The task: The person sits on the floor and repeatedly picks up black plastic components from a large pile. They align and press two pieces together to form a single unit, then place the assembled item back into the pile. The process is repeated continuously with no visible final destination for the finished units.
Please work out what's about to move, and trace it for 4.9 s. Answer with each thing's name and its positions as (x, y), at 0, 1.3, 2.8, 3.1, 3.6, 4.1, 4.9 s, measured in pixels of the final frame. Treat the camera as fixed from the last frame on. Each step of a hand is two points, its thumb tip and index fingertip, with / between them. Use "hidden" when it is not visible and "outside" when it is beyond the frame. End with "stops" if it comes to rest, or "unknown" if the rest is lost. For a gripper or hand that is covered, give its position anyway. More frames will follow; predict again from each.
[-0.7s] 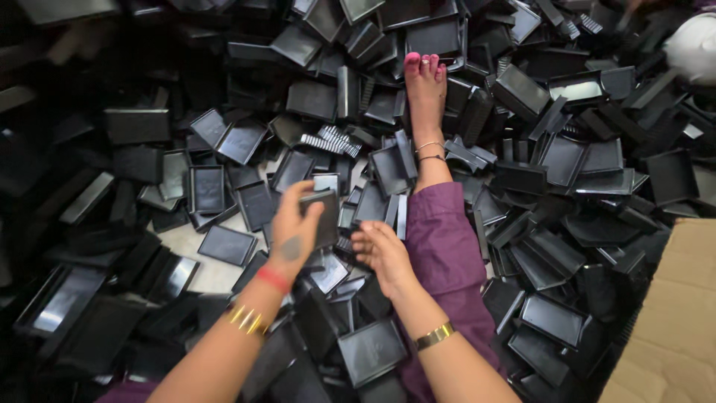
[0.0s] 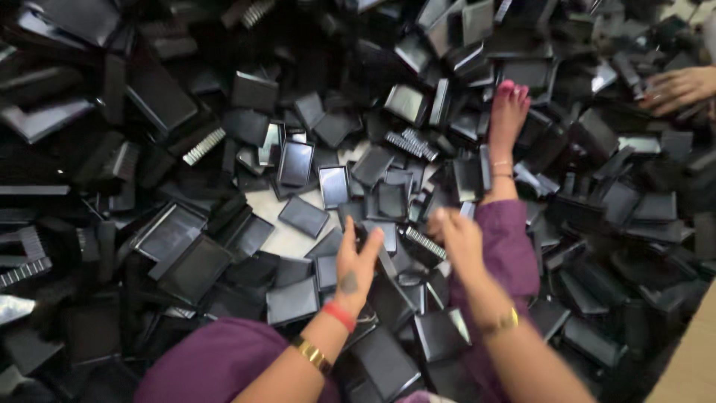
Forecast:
black plastic case: (356, 224) (418, 280) (350, 227) (371, 219) (385, 233) (415, 242) (441, 213)
black ribbed plastic piece: hidden hidden (418, 150) (448, 155) (453, 211) (435, 229) hidden
left hand: (379, 232)/(353, 216) (414, 251)/(392, 255) (363, 222)/(345, 214) (364, 205)/(342, 204) (378, 216)/(378, 212) (416, 239)/(405, 225) (396, 230)/(396, 229)
right hand: (438, 211)/(430, 219) (449, 290)/(421, 274) (419, 167)/(434, 147) (441, 178)/(468, 148) (445, 223)/(464, 198) (423, 250)/(420, 233) (452, 234)/(442, 189)

